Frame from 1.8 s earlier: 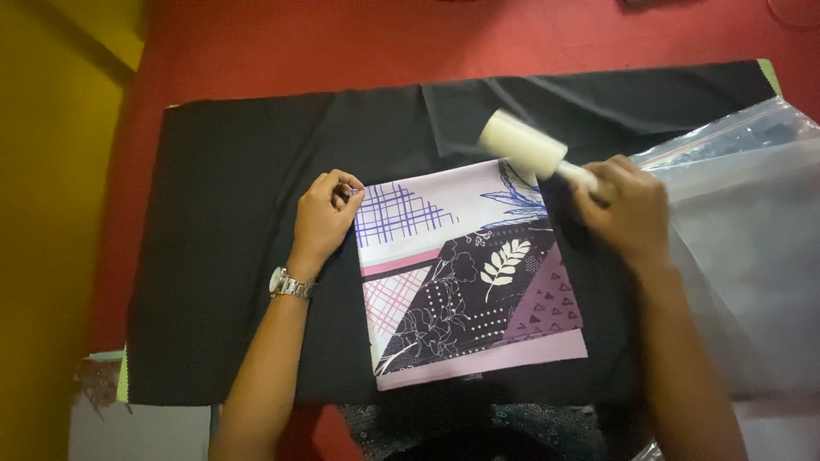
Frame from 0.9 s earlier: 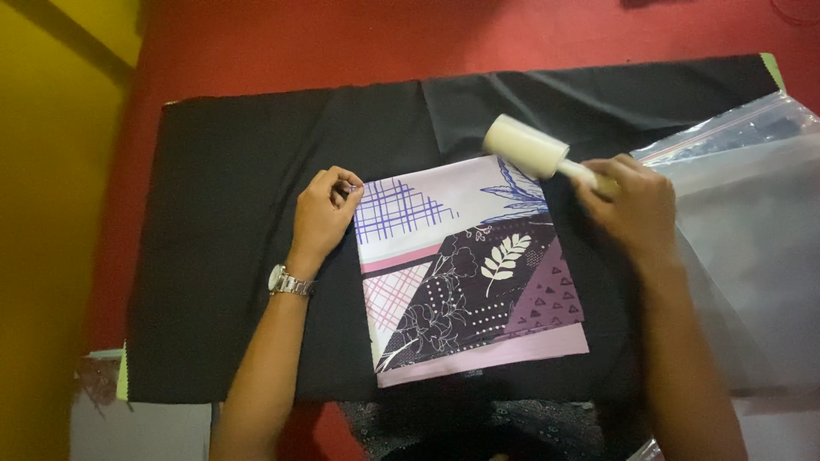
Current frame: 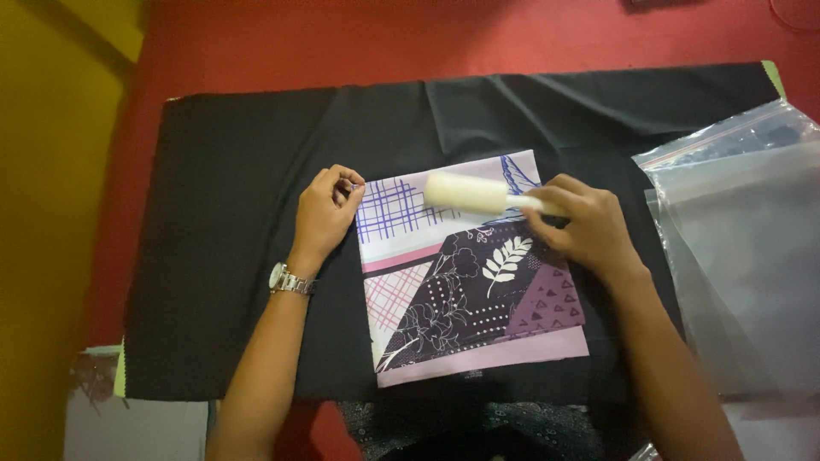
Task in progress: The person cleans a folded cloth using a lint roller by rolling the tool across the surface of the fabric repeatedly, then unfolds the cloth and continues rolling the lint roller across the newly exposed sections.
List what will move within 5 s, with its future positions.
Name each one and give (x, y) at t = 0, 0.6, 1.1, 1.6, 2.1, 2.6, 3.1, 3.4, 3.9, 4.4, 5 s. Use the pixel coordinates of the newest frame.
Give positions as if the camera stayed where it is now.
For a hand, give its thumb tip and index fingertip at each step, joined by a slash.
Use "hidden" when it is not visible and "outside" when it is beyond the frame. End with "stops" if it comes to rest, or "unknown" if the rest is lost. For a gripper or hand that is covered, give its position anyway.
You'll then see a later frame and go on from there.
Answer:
cream lint roller: (478, 196) (477, 171) (468, 161) (617, 184) (638, 195) stops
folded purple and white patterned cloth: (466, 266) (466, 266) (466, 266) (466, 266) (466, 266) (445, 280) (465, 282) (465, 280) (479, 291) (546, 339) (443, 301)
left hand: (360, 191)/(359, 185) (351, 190)/(355, 179) (341, 188)/(350, 185) (355, 187)/(351, 176) (401, 188)/(369, 180) (514, 244)/(558, 226) (502, 251)/(541, 225) (496, 241)/(533, 218) (451, 196)/(469, 174) (388, 283)/(403, 270) (342, 231)/(331, 225)
right hand: (524, 209)/(526, 198) (532, 202)/(531, 188) (517, 198)/(518, 187) (640, 238)/(648, 224) (534, 292)/(565, 288) (518, 308)/(543, 289) (543, 315)/(554, 290) (540, 312)/(545, 294) (570, 318)/(566, 300) (645, 357)/(672, 335) (489, 219)/(513, 152)

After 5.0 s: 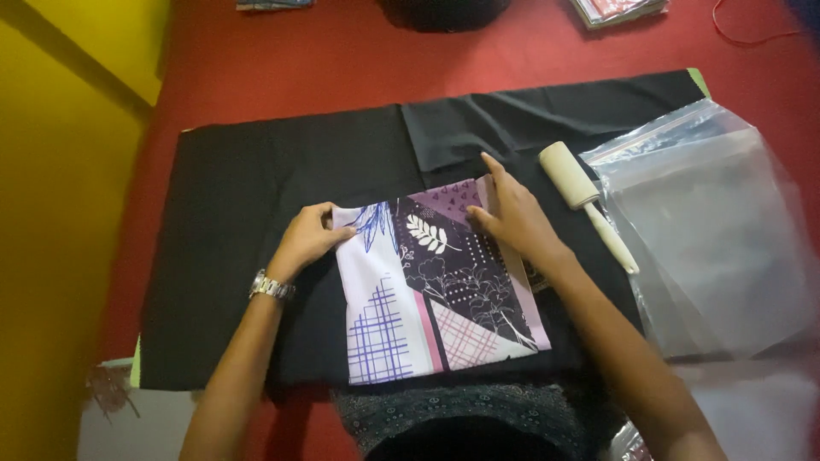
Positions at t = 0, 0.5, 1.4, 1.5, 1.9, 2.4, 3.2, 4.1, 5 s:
folded purple and white patterned cloth: (436, 282) (442, 289) (465, 292) (463, 293) (463, 286) (462, 290) (461, 289) (454, 291) (453, 287)
left hand: (352, 232)/(343, 228) (473, 222)/(471, 185) (510, 189)/(514, 188) (507, 192)/(510, 189) (516, 207)/(506, 176) (514, 225)/(512, 189) (501, 205)/(516, 192) (368, 242)/(355, 233) (374, 239)/(361, 232)
right hand: (470, 211)/(484, 155) (526, 344)/(560, 356) (549, 351)/(572, 348) (546, 354)/(570, 351) (563, 350)/(576, 355) (540, 346)/(571, 339) (546, 350)/(562, 317) (503, 218)/(526, 211) (496, 215)/(507, 198)

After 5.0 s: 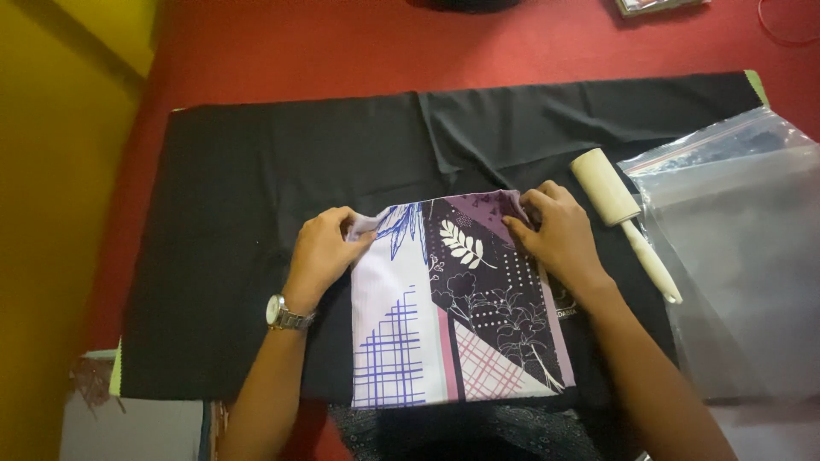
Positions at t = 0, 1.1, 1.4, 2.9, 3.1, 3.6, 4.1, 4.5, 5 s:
left hand: (376, 239)/(363, 229) (366, 235)/(367, 223) (366, 241)/(367, 221) (371, 247)/(370, 220) (368, 250)/(368, 222) (359, 242)/(359, 227) (362, 239)/(368, 227) (363, 249)/(362, 212) (366, 252)/(368, 220)
right hand: (509, 224)/(523, 207) (515, 225)/(527, 185) (513, 227)/(528, 170) (511, 246)/(509, 214) (514, 245)/(514, 216) (514, 233)/(520, 217) (517, 223)/(512, 217) (520, 217)/(512, 201) (514, 223)/(514, 199)

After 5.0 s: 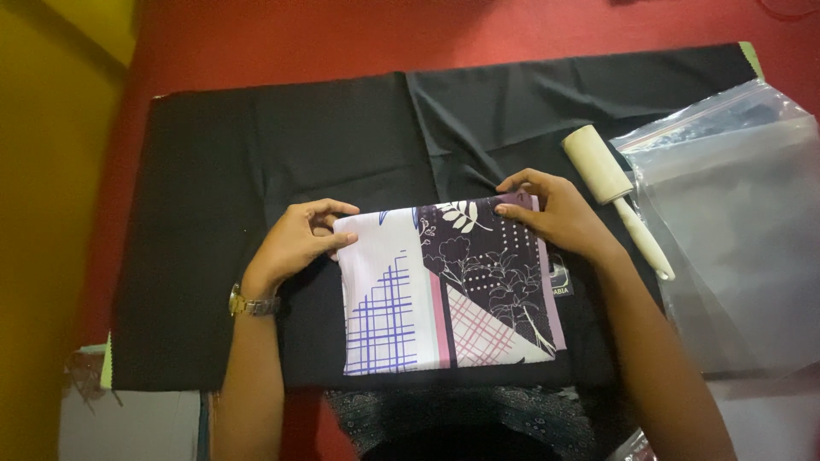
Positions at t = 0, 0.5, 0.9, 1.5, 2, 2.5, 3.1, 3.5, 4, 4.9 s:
cream lint roller: (603, 173) (603, 173) (603, 173) (603, 173) (603, 173) (603, 173) (613, 178) (423, 241) (548, 194) (378, 244)
left hand: (352, 242)/(355, 210) (348, 225)/(349, 207) (345, 224)/(350, 201) (372, 322)/(361, 266) (442, 276)/(432, 199) (437, 277)/(435, 209) (399, 234)/(400, 196) (346, 225)/(352, 220) (345, 229)/(352, 227) (302, 204)/(319, 195)
right hand: (499, 211)/(500, 187) (497, 195)/(502, 187) (496, 194)/(507, 168) (434, 279)/(438, 196) (442, 272)/(460, 197) (472, 257)/(482, 192) (633, 246)/(640, 220) (461, 313)/(451, 273) (556, 268)/(562, 233) (411, 310)/(403, 273)

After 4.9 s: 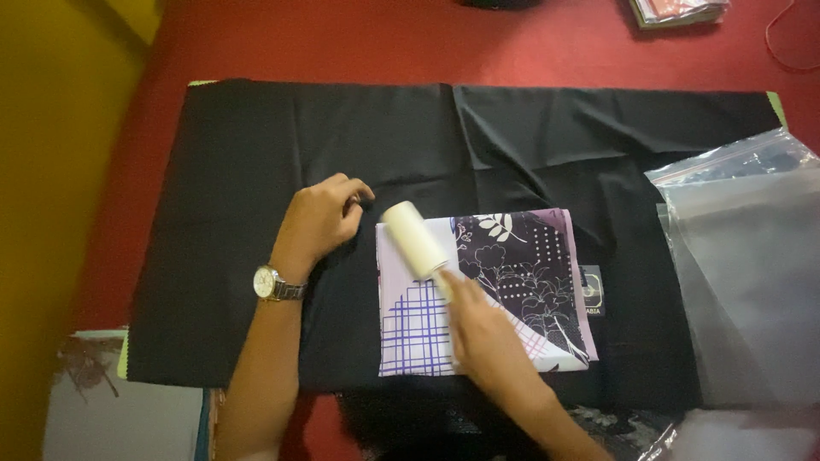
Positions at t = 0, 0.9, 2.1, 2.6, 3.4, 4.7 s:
cream lint roller: (420, 248) (506, 246) (440, 330) (447, 314) (464, 280) (509, 236)
left hand: (355, 203)/(371, 196) (401, 230)/(408, 228) stops
right hand: (450, 312)/(444, 277) (540, 313)/(535, 282) (501, 365)/(483, 346) (505, 356)/(490, 331) (517, 338)/(501, 305) (548, 297)/(546, 274)

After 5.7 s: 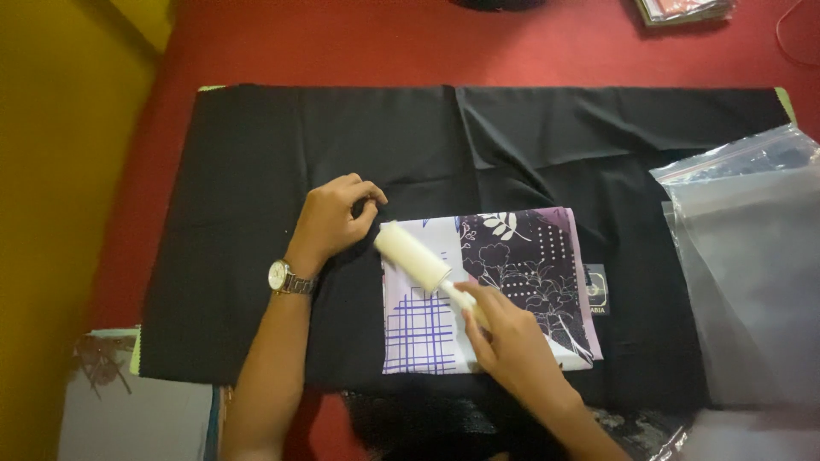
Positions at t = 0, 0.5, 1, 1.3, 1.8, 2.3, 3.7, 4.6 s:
cream lint roller: (420, 262) (432, 246) (430, 364) (446, 374) (490, 361) (625, 329) (511, 238) (497, 224)
left hand: (369, 201)/(381, 205) (363, 197)/(374, 199) (415, 229)/(411, 213) (416, 226)/(413, 217) (438, 249)/(432, 224) (482, 350)/(465, 259) (484, 278)/(455, 206) (392, 214)/(398, 201)
right hand: (464, 316)/(455, 290) (469, 305)/(467, 276) (497, 373)/(475, 356) (513, 393)/(492, 375) (540, 423)/(526, 389) (646, 414)/(655, 375) (553, 293)/(544, 264) (520, 290)/(515, 259)

